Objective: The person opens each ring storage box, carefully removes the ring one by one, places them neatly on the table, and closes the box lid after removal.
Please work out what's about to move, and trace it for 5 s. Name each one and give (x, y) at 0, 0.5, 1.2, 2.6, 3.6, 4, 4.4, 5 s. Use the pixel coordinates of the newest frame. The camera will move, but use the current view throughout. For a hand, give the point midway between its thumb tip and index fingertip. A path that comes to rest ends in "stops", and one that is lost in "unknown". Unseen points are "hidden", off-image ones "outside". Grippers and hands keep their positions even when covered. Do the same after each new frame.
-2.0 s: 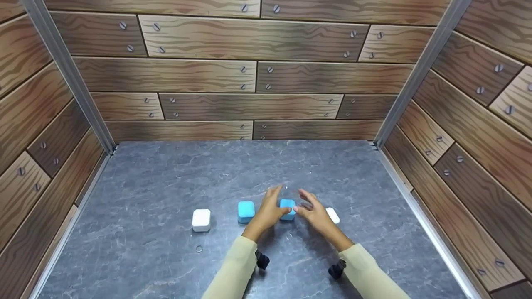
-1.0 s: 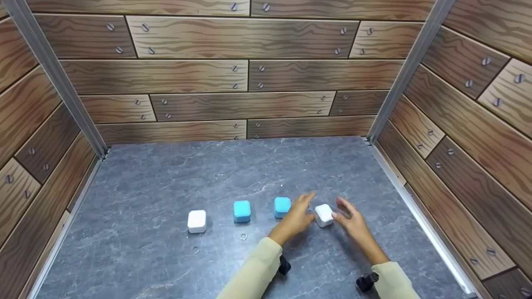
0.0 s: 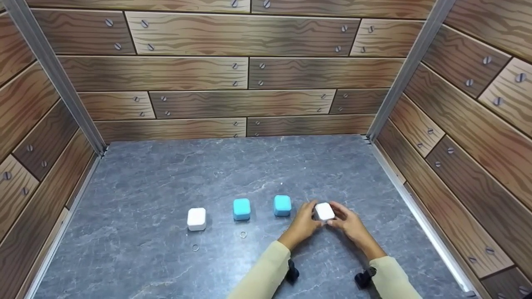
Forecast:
white ring box: (324, 213) (324, 213) (322, 205) (318, 199) stops
left hand: (327, 214) (326, 214) (323, 207) (320, 202) stops
right hand: (334, 214) (334, 213) (331, 206) (328, 200) (328, 192) (328, 190) (330, 189) (329, 200)

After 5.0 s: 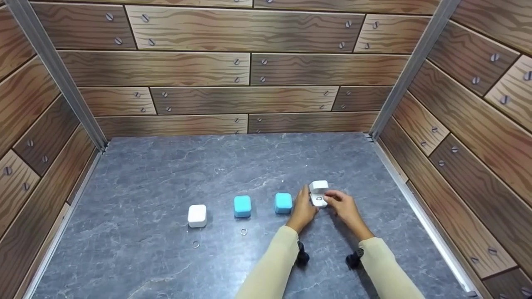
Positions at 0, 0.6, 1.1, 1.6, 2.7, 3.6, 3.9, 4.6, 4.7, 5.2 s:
small silver ring: (319, 199) (319, 199) (319, 199) (319, 198) (324, 200) (326, 220) (325, 224) stops
right hand: (330, 198) (326, 200) (326, 200) (327, 199) (331, 201) (332, 219) (331, 223) (332, 223) (332, 222) (337, 204)

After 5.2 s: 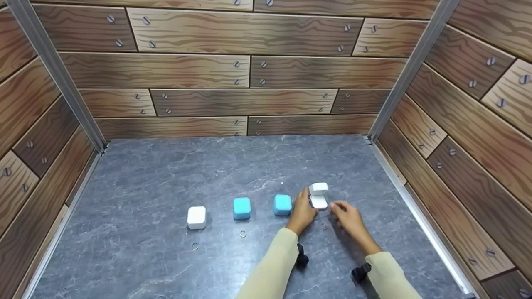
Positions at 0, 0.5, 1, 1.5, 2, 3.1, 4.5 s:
right hand: (336, 206) (333, 184) (329, 185) (328, 185) (328, 186) (328, 189) (328, 196)

